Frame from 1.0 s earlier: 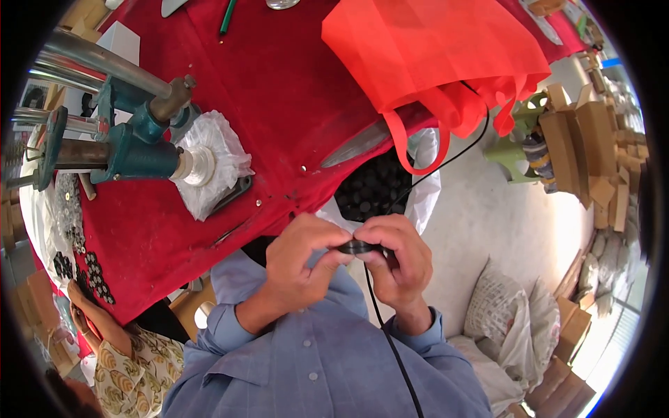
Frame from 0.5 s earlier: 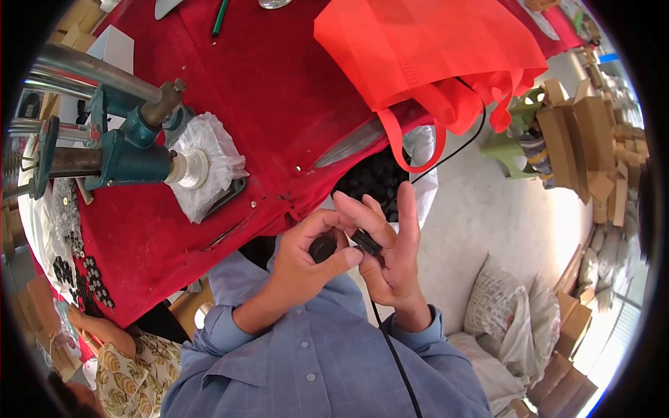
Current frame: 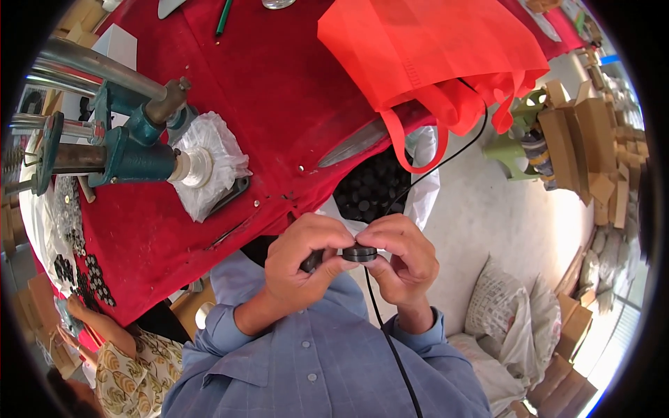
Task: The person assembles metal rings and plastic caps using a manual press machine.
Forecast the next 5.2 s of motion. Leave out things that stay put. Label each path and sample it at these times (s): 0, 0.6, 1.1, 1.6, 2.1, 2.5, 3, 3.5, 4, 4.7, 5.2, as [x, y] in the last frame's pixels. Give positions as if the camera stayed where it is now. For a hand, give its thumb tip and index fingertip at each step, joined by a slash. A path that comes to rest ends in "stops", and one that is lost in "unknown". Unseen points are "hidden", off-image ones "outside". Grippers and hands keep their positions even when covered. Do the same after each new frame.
left hand: [354, 257]/[344, 242] [356, 230]/[346, 193] [261, 248]/[263, 234] [206, 185]/[189, 181] [182, 194]/[169, 186] [203, 187]/[178, 156] [213, 177]/[182, 142] [215, 176]/[186, 146] [224, 194]/[183, 160] [201, 243]/[171, 221] [199, 235]/[177, 223]
right hand: [357, 256]/[363, 237] [396, 214]/[402, 195] [343, 211]/[335, 194] [223, 166]/[215, 142] [221, 178]/[207, 137] [219, 183]/[198, 134] [241, 175]/[218, 131] [235, 173]/[222, 132] [230, 173]/[221, 131] [416, 193]/[417, 161] [317, 133]/[310, 111]

